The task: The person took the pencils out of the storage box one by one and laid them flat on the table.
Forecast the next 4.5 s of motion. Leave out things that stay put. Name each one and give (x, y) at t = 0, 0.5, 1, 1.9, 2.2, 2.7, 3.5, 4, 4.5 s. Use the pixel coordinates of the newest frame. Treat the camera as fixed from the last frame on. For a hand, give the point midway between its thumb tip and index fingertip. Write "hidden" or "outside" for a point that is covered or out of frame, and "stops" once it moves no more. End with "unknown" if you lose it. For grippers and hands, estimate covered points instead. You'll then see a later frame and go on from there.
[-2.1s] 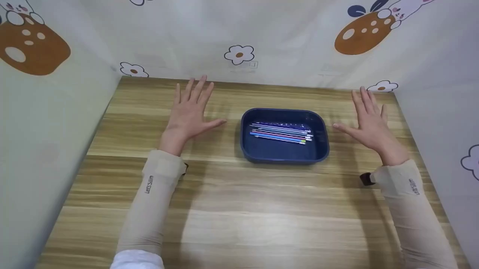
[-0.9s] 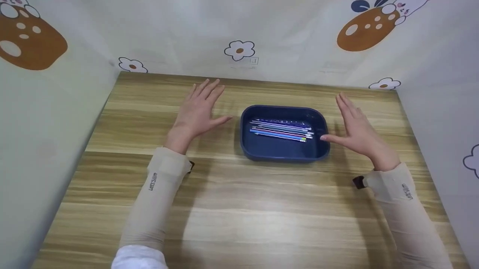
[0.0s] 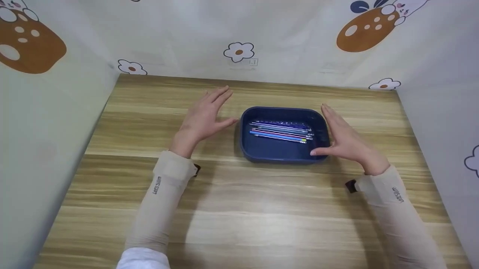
left hand: (232, 107) (240, 110) (248, 111) (264, 121) (267, 124) (272, 131) (273, 140) (274, 143) (270, 145)
right hand: (314, 132) (310, 138) (307, 139) unknown

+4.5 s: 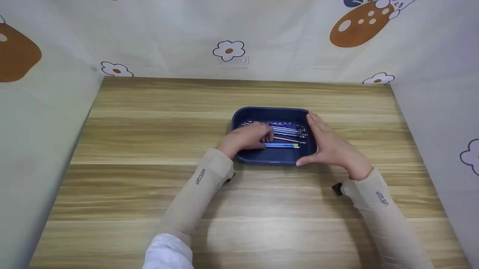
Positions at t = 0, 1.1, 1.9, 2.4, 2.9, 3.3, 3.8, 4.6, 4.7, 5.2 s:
light blue pencil with green eraser: (269, 145) (272, 144) (278, 129) (269, 114) (242, 112) (221, 112) (201, 113) (189, 119) (189, 121) (191, 127)
left hand: (264, 146) (266, 145) (270, 131) (260, 118) (234, 114) (214, 115) (195, 115) (183, 122) (184, 123) (185, 127)

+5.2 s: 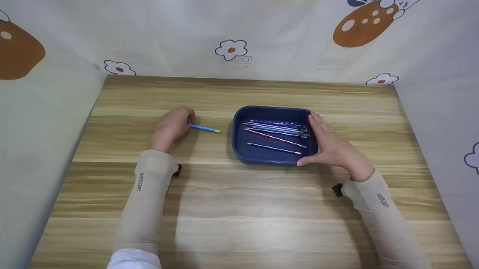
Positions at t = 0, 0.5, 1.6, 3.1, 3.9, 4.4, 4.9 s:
left hand: (186, 126) (185, 127) (198, 123) (239, 132) (260, 143) (265, 147) (267, 150)

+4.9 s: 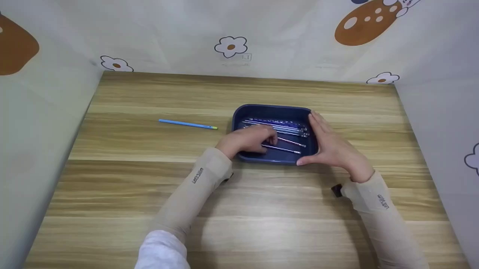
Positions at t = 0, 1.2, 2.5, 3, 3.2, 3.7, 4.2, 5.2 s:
dark navy striped pencil: (273, 147) (277, 141) (225, 129) (201, 134) (193, 134) (187, 134) stops
left hand: (267, 149) (265, 142) (213, 132) (190, 136) (183, 137) (176, 137) (177, 134) (181, 135)

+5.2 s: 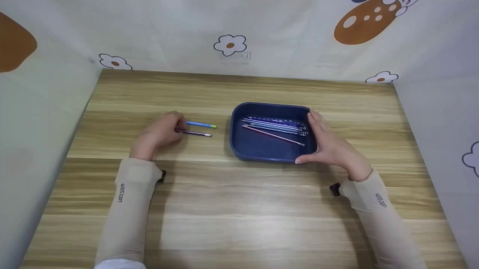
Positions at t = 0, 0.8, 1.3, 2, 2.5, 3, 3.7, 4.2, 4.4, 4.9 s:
left hand: (180, 134) (195, 129) (208, 127) (231, 129) (249, 131) (260, 135) (267, 139) (265, 139) (263, 139) (260, 141)

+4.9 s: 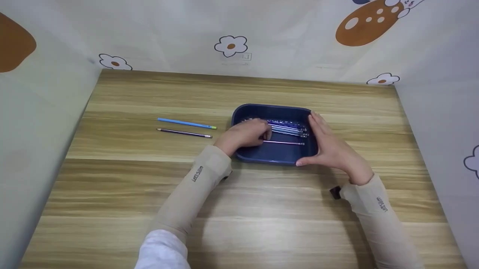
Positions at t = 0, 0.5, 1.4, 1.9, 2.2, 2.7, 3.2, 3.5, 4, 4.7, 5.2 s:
red striped pencil: (272, 142) (272, 144) (281, 134) (266, 132) (252, 130) (218, 133) (187, 138) (179, 143) stops
left hand: (261, 142) (260, 143) (263, 132) (246, 129) (233, 129) (202, 134) (171, 140) (161, 145) (162, 145) (164, 143) (173, 140)

